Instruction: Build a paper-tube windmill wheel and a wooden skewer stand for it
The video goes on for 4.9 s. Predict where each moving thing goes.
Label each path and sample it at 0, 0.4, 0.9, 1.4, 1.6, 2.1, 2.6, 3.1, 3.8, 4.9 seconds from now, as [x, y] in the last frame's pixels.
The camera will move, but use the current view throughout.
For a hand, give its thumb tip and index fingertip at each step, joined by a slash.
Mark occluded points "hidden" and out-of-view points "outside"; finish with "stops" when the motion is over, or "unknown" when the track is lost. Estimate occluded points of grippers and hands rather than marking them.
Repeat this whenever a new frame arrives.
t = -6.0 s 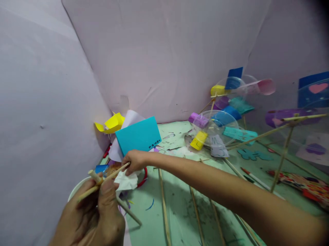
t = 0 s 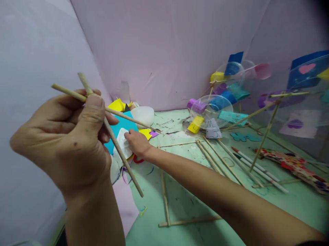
crossed pair of tied wooden skewers: [108, 128] [126, 135] [165, 149] [165, 146] [161, 147] [153, 141] [154, 141] [153, 142] [153, 145] [155, 147]
left hand: [104, 96]/[103, 97] [125, 99]/[130, 103] [186, 125]/[176, 111] [170, 175]/[170, 179] [172, 177]/[170, 187] [171, 175]/[170, 181] [170, 175]/[170, 182] [171, 175]/[170, 182] [172, 179]/[171, 184] [171, 178]/[170, 184]
right hand: [127, 140]/[126, 140] [157, 161]/[149, 158] [165, 151]/[162, 153] [158, 146]/[156, 148] [160, 149]/[160, 150] [160, 145]/[157, 146] [160, 144]/[156, 144] [160, 144]/[156, 147] [161, 146]/[157, 148] [166, 144]/[159, 144]

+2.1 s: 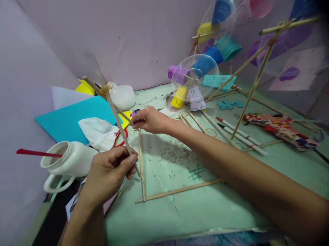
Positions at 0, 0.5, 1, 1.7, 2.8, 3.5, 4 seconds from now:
crossed pair of tied wooden skewers: [118, 123] [121, 123] [120, 124] [121, 127] [124, 129] [123, 130] [121, 127]
left hand: [138, 157]/[137, 163] [139, 157]/[139, 164] [140, 157]/[139, 163] [142, 160]/[141, 165] [141, 160]/[140, 165] [145, 162]/[141, 166] [143, 162]/[140, 161]
right hand: [133, 127]/[131, 128] [135, 125]/[131, 126] [135, 126]/[131, 129] [136, 127]/[132, 130] [140, 124]/[133, 126] [273, 102]/[263, 106] outside

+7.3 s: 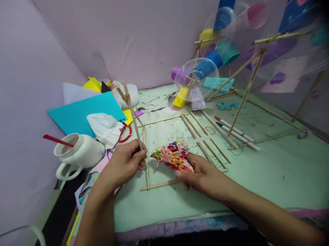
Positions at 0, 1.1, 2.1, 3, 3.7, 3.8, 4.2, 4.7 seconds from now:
crossed pair of tied wooden skewers: [135, 123] [125, 118] [128, 120] [121, 126] [127, 127] stops
floral-patterned hot glue gun: [173, 156] [168, 167] [169, 167] [187, 146] [186, 147] [186, 146] [168, 102] [140, 109]
left hand: [147, 151]/[145, 157] [140, 150]/[139, 154] [140, 150]/[139, 156] [143, 154]/[141, 158] stops
right hand: [173, 171]/[171, 165] [169, 181]/[162, 169] [169, 183]/[161, 168] [186, 158]/[180, 157] [185, 160]/[180, 160] [185, 160]/[181, 159] [158, 120]/[159, 117] [135, 126]/[131, 122]

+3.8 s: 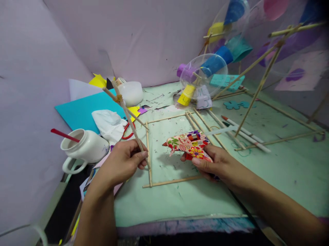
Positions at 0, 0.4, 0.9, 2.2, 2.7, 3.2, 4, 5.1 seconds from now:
crossed pair of tied wooden skewers: [131, 123] [132, 126] [130, 125] [121, 127] [119, 128] stops
floral-patterned hot glue gun: [190, 146] [173, 99] [144, 105] [158, 115] [158, 118] [158, 120] hidden [164, 115]
left hand: [148, 154]/[148, 158] [148, 153]/[148, 157] [146, 152]/[146, 154] [139, 120]/[139, 123] [138, 121]/[138, 122] [138, 120]/[137, 122] [136, 120]/[136, 121] [137, 117]/[137, 119]
right hand: [189, 159]/[185, 158] [162, 118]/[163, 115] [139, 123]/[135, 119] [157, 125]/[157, 124] [160, 130]/[160, 127] [160, 131]/[161, 128] unknown

